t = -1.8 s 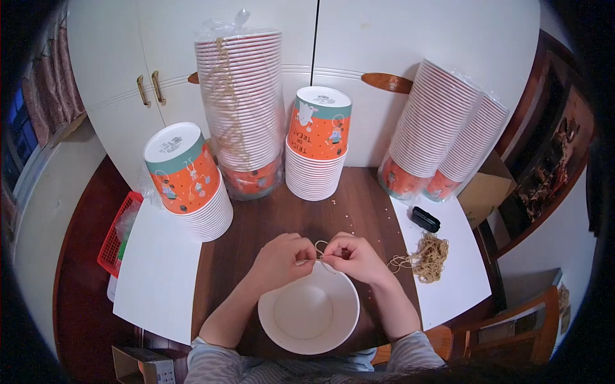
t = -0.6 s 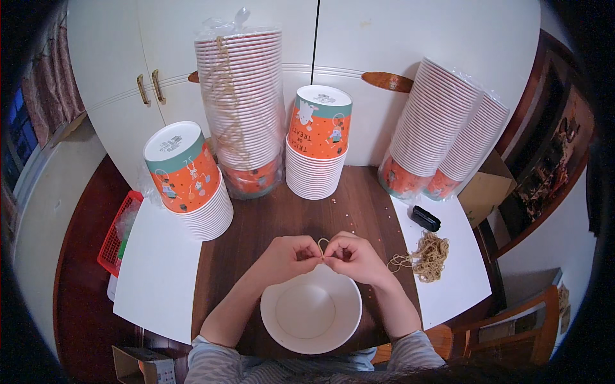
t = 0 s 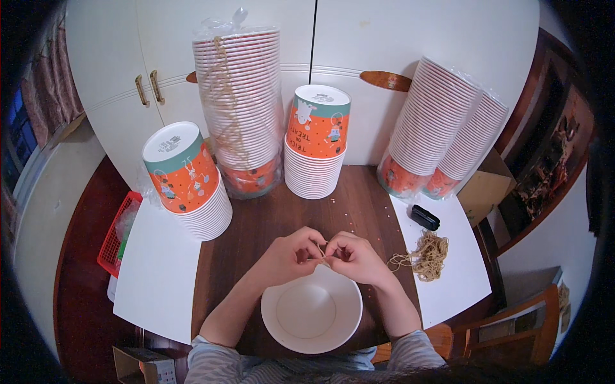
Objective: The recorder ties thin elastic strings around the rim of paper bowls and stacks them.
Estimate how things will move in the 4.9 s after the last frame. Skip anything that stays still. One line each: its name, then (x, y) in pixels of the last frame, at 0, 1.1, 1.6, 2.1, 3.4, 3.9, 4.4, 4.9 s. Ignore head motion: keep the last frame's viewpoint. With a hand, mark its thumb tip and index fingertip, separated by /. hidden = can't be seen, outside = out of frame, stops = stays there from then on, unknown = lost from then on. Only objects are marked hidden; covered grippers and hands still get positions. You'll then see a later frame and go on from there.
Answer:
left hand: (320, 264)/(321, 247) (316, 263)/(319, 239) (314, 263)/(318, 240) (314, 267)/(315, 246) (318, 266)/(315, 251) (321, 272)/(320, 261) (319, 259)/(315, 257) (311, 253)/(309, 249)
right hand: (328, 260)/(330, 255) (325, 264)/(324, 254) (332, 257)/(335, 240) (325, 271)/(325, 254) (330, 268)/(328, 262) (333, 257)/(332, 253) stops

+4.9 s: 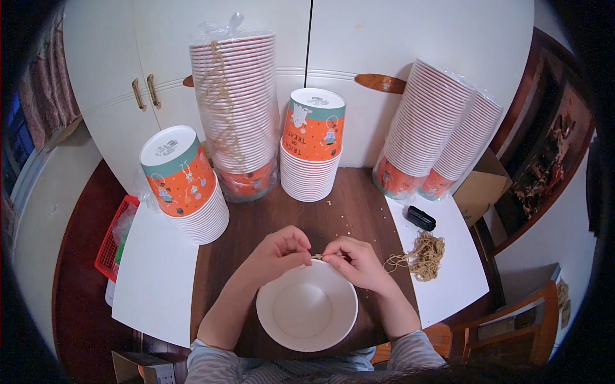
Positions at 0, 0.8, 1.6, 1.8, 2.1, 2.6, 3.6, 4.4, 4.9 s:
thin tan string: (317, 256) (320, 258) (322, 257) (322, 257) (319, 258) (314, 259) (313, 259) (313, 260) (325, 243)
left hand: (309, 255)/(306, 251) (315, 262)/(315, 261) (314, 260)/(312, 261) (313, 260)/(313, 260) (316, 259)/(315, 260) (307, 258)/(307, 256) (304, 255)/(303, 255) (305, 249)/(303, 251) (304, 267)/(299, 251)
right hand: (326, 260)/(326, 255) (327, 261)/(327, 256) (331, 259)/(334, 250) (328, 265)/(328, 252) (325, 262)/(325, 256) (323, 259)/(321, 256) (321, 262)/(320, 261) (320, 269)/(319, 268) (341, 245)/(342, 242)

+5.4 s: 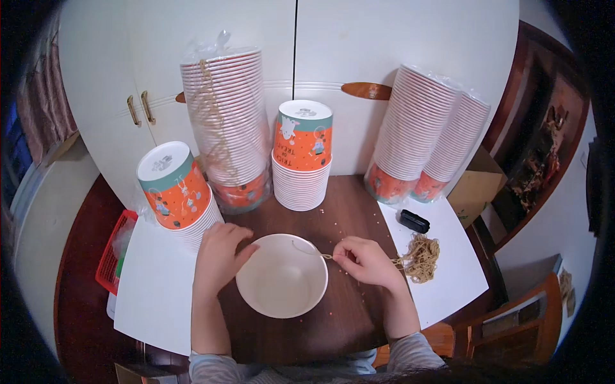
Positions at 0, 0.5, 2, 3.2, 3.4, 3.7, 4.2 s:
orange paper bowl with white interior: (283, 276) (285, 253) (277, 230) (280, 230) stops
thin tan string: (325, 256) (337, 248) (313, 272) (299, 310) stops
left hand: (258, 253)/(254, 242) (247, 261)/(249, 263) (315, 281)/(314, 280) (305, 262)/(304, 259) (300, 263)/(302, 263) stops
right hand: (338, 257)/(339, 255) (351, 240)/(353, 239) (317, 287)/(318, 287) (304, 336)/(301, 334) (303, 332)/(301, 330) (304, 333)/(301, 331) (306, 340)/(301, 337)

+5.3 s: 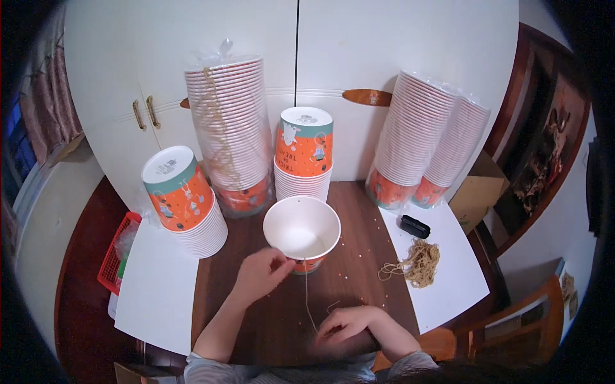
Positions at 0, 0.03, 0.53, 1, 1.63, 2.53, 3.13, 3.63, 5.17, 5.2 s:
orange paper bowl with white interior: (302, 233) (302, 234) (299, 240) (296, 281) (295, 277) (293, 277) (291, 270) (298, 272) (289, 283) (288, 283)
thin tan string: (308, 307) (309, 307) (350, 304) (364, 271) (346, 242) (336, 268) (328, 268) (326, 271) (323, 277) (323, 277)
left hand: (294, 272)/(289, 269) (289, 265)/(284, 257) (278, 265)/(275, 260) (269, 280)/(257, 273) (322, 290)/(326, 278) (333, 278)/(327, 273) (323, 290)/(310, 286) (313, 293)/(307, 290) (317, 293)/(318, 289) (317, 293)/(318, 289)
right hand: (329, 345)/(319, 345) (332, 343)/(321, 342) (397, 325)/(385, 318) (402, 268)/(393, 268) (368, 240)/(361, 233) (342, 276)/(341, 271) (337, 278)/(339, 274) (334, 285)/(336, 281) (329, 292)/(330, 287) (329, 292)/(330, 287)

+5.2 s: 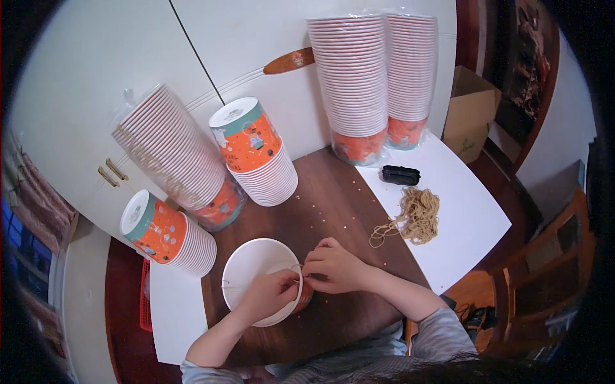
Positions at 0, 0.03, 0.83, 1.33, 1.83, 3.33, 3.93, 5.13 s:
thin tan string: (298, 267) (297, 267) (282, 262) (283, 263) (288, 269) (291, 277) stops
left hand: (296, 285)/(298, 280) (296, 285)/(298, 280) (281, 279)/(284, 280) (274, 269)/(280, 268) (291, 272)/(293, 264) (290, 274)/(287, 271) (288, 278)/(286, 275) (289, 272)/(290, 271)
right hand: (308, 281)/(307, 276) (308, 281)/(307, 276) (292, 257)/(285, 249) (292, 264)/(281, 251) (287, 265)/(280, 255) (292, 276)/(294, 264) (295, 268)/(295, 253) (294, 271)/(292, 253)

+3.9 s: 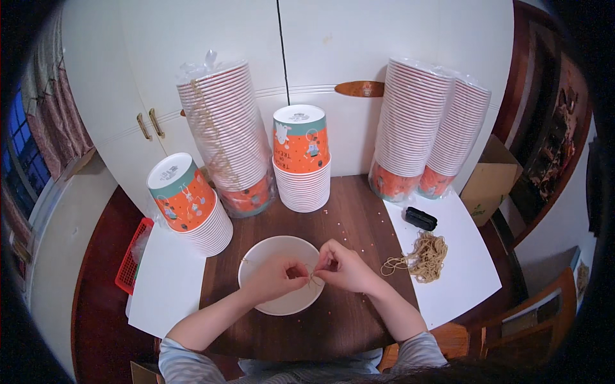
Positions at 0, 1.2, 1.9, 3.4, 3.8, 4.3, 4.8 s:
left hand: (306, 280)/(304, 277) (309, 275)/(309, 274) (308, 274)/(310, 272) (309, 274)/(311, 257) (310, 275)/(311, 259) (314, 280)/(313, 278) (313, 279)/(311, 277)

